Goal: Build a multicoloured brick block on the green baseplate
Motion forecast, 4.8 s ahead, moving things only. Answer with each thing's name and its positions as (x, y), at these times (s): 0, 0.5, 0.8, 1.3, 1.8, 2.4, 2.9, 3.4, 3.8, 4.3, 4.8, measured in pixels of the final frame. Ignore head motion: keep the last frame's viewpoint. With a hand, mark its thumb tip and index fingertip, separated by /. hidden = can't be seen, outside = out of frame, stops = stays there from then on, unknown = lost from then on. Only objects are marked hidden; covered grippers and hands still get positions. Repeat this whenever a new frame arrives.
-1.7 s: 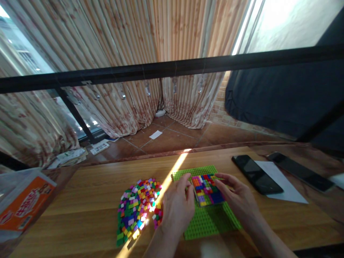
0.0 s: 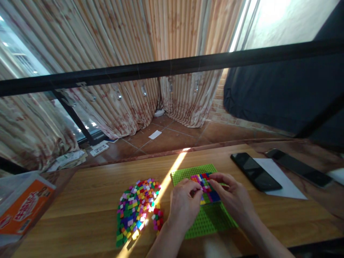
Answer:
left hand: (200, 192)/(204, 192) (199, 191)/(201, 191) (198, 190)/(200, 186) (198, 190)/(200, 186) (198, 189)/(199, 185) (197, 189)/(200, 185) (197, 188)/(199, 185) (179, 181)/(182, 178) (159, 187)/(161, 187) (166, 184)/(169, 187) (200, 193)/(207, 193)
right hand: (211, 180)/(209, 178) (206, 184)/(205, 177) stops

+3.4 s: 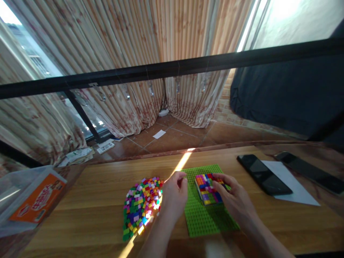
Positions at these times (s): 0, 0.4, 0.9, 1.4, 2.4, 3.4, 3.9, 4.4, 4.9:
left hand: (184, 180)/(187, 178) (164, 186)/(166, 185) (171, 183)/(174, 186) (205, 193)/(213, 193) (205, 194)/(209, 194) stops

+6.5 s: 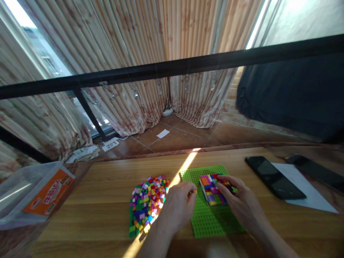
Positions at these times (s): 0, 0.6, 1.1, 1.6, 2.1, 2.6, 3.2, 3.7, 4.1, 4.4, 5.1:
left hand: (192, 194)/(198, 196) (202, 192)/(208, 190) (201, 193)/(203, 191) (203, 191)/(203, 187) (202, 188)/(202, 185) (201, 190)/(203, 187) (203, 193)/(209, 184) (201, 192)/(208, 181) (201, 192)/(208, 181) (202, 191)/(208, 181) (173, 189)/(180, 186)
right hand: (218, 183)/(216, 179) (216, 187)/(213, 181) (216, 186)/(213, 181) (216, 186)/(213, 181) (216, 187)/(213, 181) (217, 187)/(213, 181) (216, 186)/(213, 181) (212, 185)/(214, 174) (210, 185)/(213, 172) (210, 185)/(213, 173) (216, 181)/(218, 171)

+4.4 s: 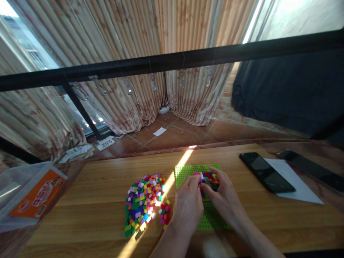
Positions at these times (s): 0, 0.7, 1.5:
left hand: (198, 188)/(204, 178) (169, 187)/(176, 184) (166, 199)/(168, 203)
right hand: (205, 182)/(208, 169) (211, 177)/(214, 168) (209, 179)/(209, 171)

